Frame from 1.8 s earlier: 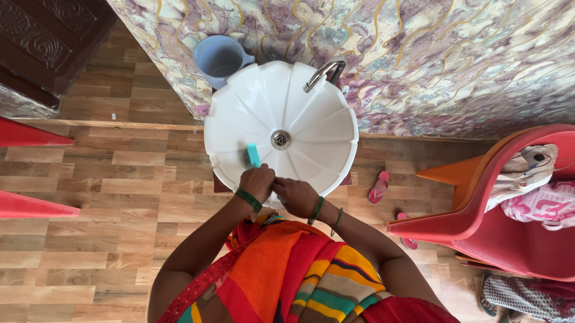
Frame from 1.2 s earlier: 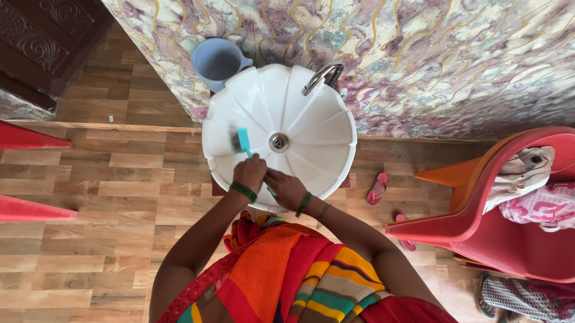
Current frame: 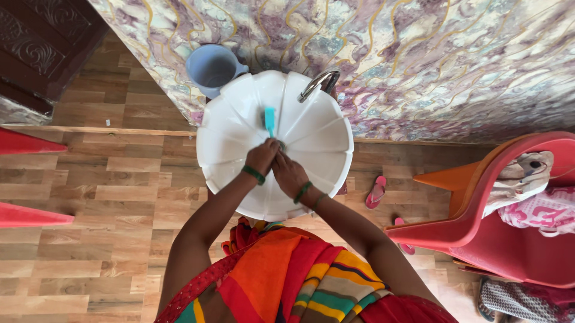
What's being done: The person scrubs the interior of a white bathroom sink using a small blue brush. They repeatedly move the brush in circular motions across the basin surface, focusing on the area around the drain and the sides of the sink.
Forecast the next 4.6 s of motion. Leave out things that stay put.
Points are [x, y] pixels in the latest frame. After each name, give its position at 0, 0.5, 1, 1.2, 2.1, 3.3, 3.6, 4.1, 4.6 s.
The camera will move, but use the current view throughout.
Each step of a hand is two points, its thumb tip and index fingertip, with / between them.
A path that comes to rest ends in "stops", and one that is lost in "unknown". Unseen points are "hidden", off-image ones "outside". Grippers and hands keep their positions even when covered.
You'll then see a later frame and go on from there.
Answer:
small turquoise scrub brush: [270, 123] [276, 132] [292, 124] [297, 122] [304, 130] [318, 140] [312, 132] [298, 125] [296, 103]
left hand: [274, 152]/[276, 145] [277, 160]/[282, 150] [290, 153]/[296, 145] [294, 152]/[301, 144] [301, 157]/[307, 150] [312, 164]/[319, 158] [307, 158]/[314, 150] [294, 154]/[300, 148] [291, 134]/[296, 128]
right hand: [280, 170]/[275, 159] [282, 177]/[279, 167] [292, 170]/[290, 160] [294, 167]/[293, 157] [301, 173]/[300, 167] [311, 180]/[312, 173] [306, 172]/[306, 165] [298, 172]/[296, 159] [292, 150]/[291, 139]

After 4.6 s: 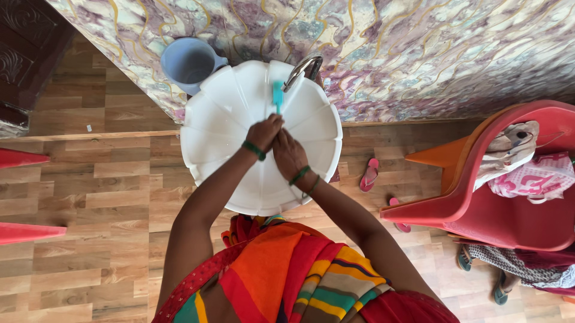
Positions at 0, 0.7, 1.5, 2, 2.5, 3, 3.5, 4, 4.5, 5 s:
small turquoise scrub brush: [279, 97] [261, 110] [258, 123] [245, 119] [230, 103] [219, 126] [244, 165] [241, 151] [262, 159] [275, 169]
left hand: [276, 129]/[281, 122] [266, 139]/[269, 134] [262, 151]/[264, 145] [253, 147]/[255, 142] [240, 133]/[242, 127] [234, 156]/[235, 151] [260, 187]/[260, 186] [253, 175]/[253, 174] [272, 180]/[272, 180] [280, 189]/[283, 182]
right hand: [279, 146]/[277, 134] [272, 157]/[266, 146] [266, 169]/[262, 161] [261, 165]/[256, 157] [251, 152]/[244, 142] [251, 173]/[239, 163] [277, 200]/[266, 194] [268, 192]/[257, 183] [280, 195]/[276, 193] [269, 207]/[282, 196]

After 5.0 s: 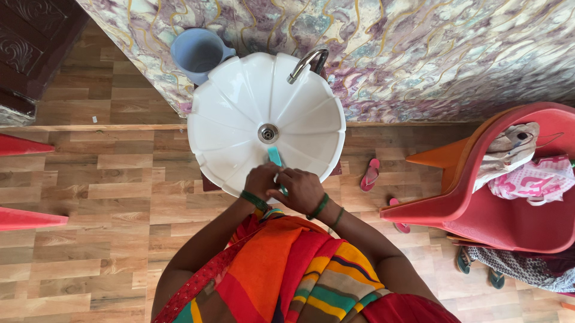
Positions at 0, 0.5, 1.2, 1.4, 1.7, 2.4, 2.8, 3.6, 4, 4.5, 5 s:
small turquoise scrub brush: [275, 160] [290, 161] [295, 146] [291, 141] [308, 149] [303, 131] [306, 128] [287, 107] [278, 107] [271, 81] [258, 75]
left hand: [279, 180]/[282, 174] [289, 180]/[290, 176] [296, 165]/[298, 160] [291, 162]/[295, 155] [304, 171]/[305, 164] [299, 153]/[303, 144] [303, 153]/[307, 146] [286, 138]/[291, 128] [280, 137]/[283, 128] [273, 114]/[279, 105] [263, 108]/[266, 99]
right hand: [268, 195]/[281, 186] [278, 190]/[288, 183] [279, 175]/[291, 173] [277, 175]/[289, 170] [286, 182]/[297, 177] [280, 167]/[291, 163] [286, 170]/[297, 164] [271, 158]/[283, 145] [265, 162]/[277, 146] [281, 128]/[276, 119] [272, 126]/[266, 114]

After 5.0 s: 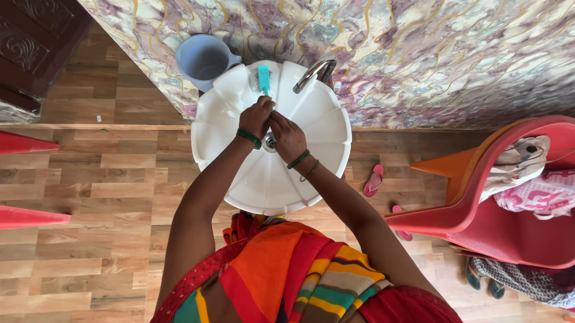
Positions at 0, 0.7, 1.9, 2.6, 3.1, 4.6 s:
small turquoise scrub brush: [264, 82] [254, 92] [232, 133] [240, 163] [244, 155] [287, 164]
left hand: [267, 114]/[271, 106] [262, 121]/[264, 116] [249, 156]/[250, 155] [261, 181]/[257, 180] [267, 178]/[261, 172] [296, 184]/[294, 180]
right hand: [277, 132]/[271, 121] [272, 141]/[266, 131] [261, 170]/[253, 162] [272, 196]/[260, 188] [276, 189]/[263, 181] [298, 195]/[292, 191]

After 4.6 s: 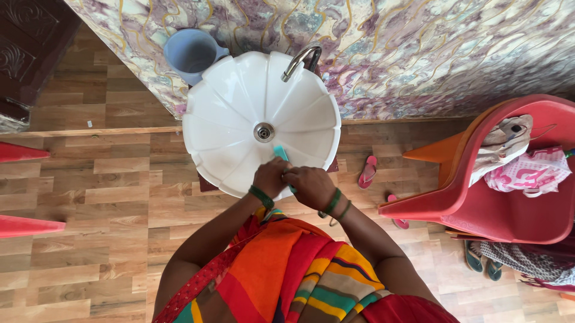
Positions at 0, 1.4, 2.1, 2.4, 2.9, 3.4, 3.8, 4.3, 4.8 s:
small turquoise scrub brush: [281, 155] [294, 140] [293, 129] [303, 135] [295, 131] [286, 120] [278, 95] [257, 103] [240, 125]
left hand: [291, 175]/[289, 171] [295, 159]/[297, 153] [296, 151]/[299, 146] [301, 159]/[306, 153] [295, 155]/[298, 149] [288, 146]/[292, 140] [281, 125]/[285, 118] [266, 129]/[266, 127] [251, 150]/[251, 149]
right hand: [294, 185]/[287, 182] [293, 172]/[290, 168] [297, 168]/[294, 164] [303, 175]/[299, 170] [299, 175]/[293, 165] [293, 162]/[287, 154] [287, 145]/[280, 135] [274, 155]/[265, 142] [262, 174]/[253, 160]

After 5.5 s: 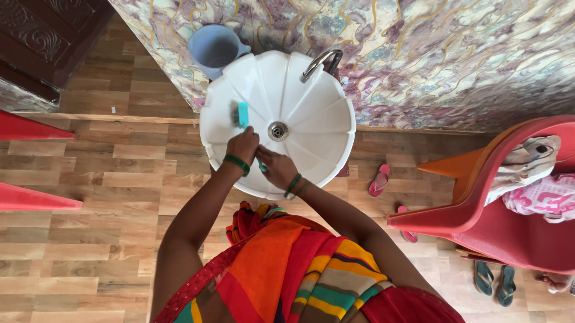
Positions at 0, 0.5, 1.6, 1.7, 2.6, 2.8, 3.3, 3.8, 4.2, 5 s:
small turquoise scrub brush: [243, 118] [249, 135] [251, 140] [249, 128] [268, 150] [293, 146] [303, 97] [309, 111] [315, 129] [311, 113]
left hand: [254, 143]/[254, 143] [260, 156]/[260, 156] [263, 161]/[263, 160] [262, 150]/[261, 150] [281, 172]/[278, 170] [294, 166]/[297, 161] [304, 122]/[309, 114] [307, 137]/[314, 130] [315, 149]/[319, 145] [312, 135]/[316, 131]
right hand: [263, 168]/[254, 153] [270, 178]/[261, 167] [276, 182]/[265, 172] [270, 172]/[260, 160] [289, 184]/[281, 182] [298, 181]/[294, 176] [307, 141]/[303, 131] [309, 154]/[306, 147] [317, 167]/[315, 163] [313, 153]/[311, 148]

